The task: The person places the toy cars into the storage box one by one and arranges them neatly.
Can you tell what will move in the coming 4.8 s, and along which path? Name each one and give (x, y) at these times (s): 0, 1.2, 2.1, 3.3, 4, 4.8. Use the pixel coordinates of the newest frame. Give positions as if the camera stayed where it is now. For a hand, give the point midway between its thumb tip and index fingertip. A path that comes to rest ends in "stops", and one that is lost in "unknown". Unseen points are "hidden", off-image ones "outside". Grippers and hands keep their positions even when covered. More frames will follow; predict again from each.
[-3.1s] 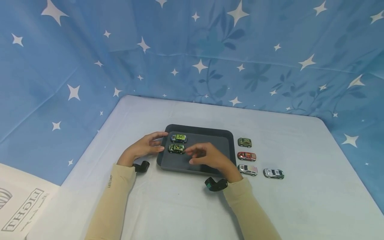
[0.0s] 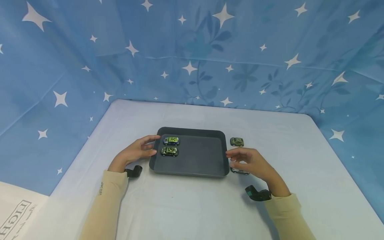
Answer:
silver and dark green toy car: (265, 171) (265, 171) (265, 171) (267, 170) (266, 168) (257, 165)
right hand: (232, 160) (252, 162) (265, 169) (267, 174) (267, 172) (258, 169)

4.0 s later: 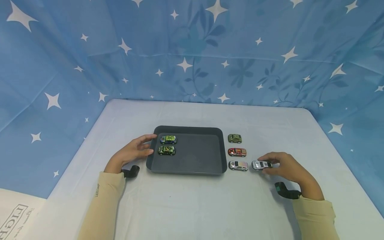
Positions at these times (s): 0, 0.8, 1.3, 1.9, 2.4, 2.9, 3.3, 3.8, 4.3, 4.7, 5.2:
silver and dark green toy car: (262, 165) (253, 162) (245, 161) (239, 160) (234, 159) (229, 160) (225, 160) (219, 161) (215, 161) (209, 161) (204, 161)
right hand: (264, 168) (255, 166) (247, 164) (240, 162) (236, 162) (230, 162) (227, 162) (221, 164) (217, 163) (211, 164) (206, 164)

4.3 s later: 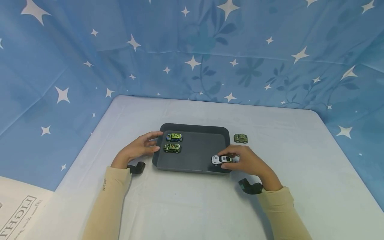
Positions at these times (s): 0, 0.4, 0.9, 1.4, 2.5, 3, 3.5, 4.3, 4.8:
silver and dark green toy car: (221, 160) (216, 160) (211, 160) (205, 160) (196, 161) (192, 160) (186, 160) (181, 160) (177, 160)
right hand: (223, 162) (218, 163) (212, 163) (206, 163) (198, 163) (192, 162) (187, 162) (181, 162) (178, 162)

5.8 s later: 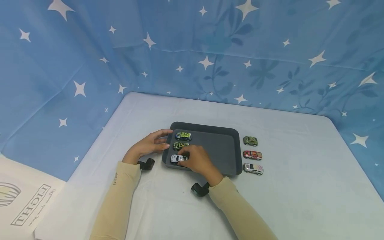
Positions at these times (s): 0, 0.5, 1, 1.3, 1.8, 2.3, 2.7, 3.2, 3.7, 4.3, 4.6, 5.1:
right hand: (181, 161) (180, 161) (185, 158) (189, 160) (200, 161) (210, 161) (217, 161) (227, 159) (240, 157) (249, 152) (253, 147) (255, 144)

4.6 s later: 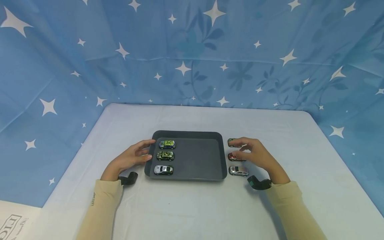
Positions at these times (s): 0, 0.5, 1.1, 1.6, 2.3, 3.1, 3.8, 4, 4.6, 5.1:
olive camouflage toy car: (233, 142) (233, 142) (233, 142) (233, 142) (234, 143) (236, 142) (232, 141) (230, 142) (223, 142) (217, 141)
right hand: (235, 149) (237, 145) (239, 141) (240, 141) (238, 142) (240, 143) (236, 142) (234, 143) (227, 143) (220, 142)

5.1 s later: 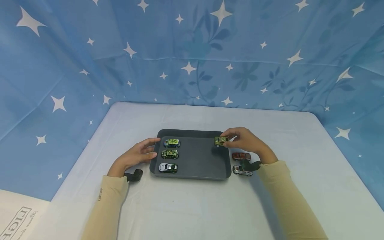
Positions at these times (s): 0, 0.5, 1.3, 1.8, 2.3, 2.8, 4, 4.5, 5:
olive camouflage toy car: (221, 141) (215, 141) (206, 142) (202, 142) (198, 142) stops
right hand: (225, 142) (218, 141) (209, 142) (204, 142) (201, 142) (200, 143) (205, 144) (210, 145) (216, 146)

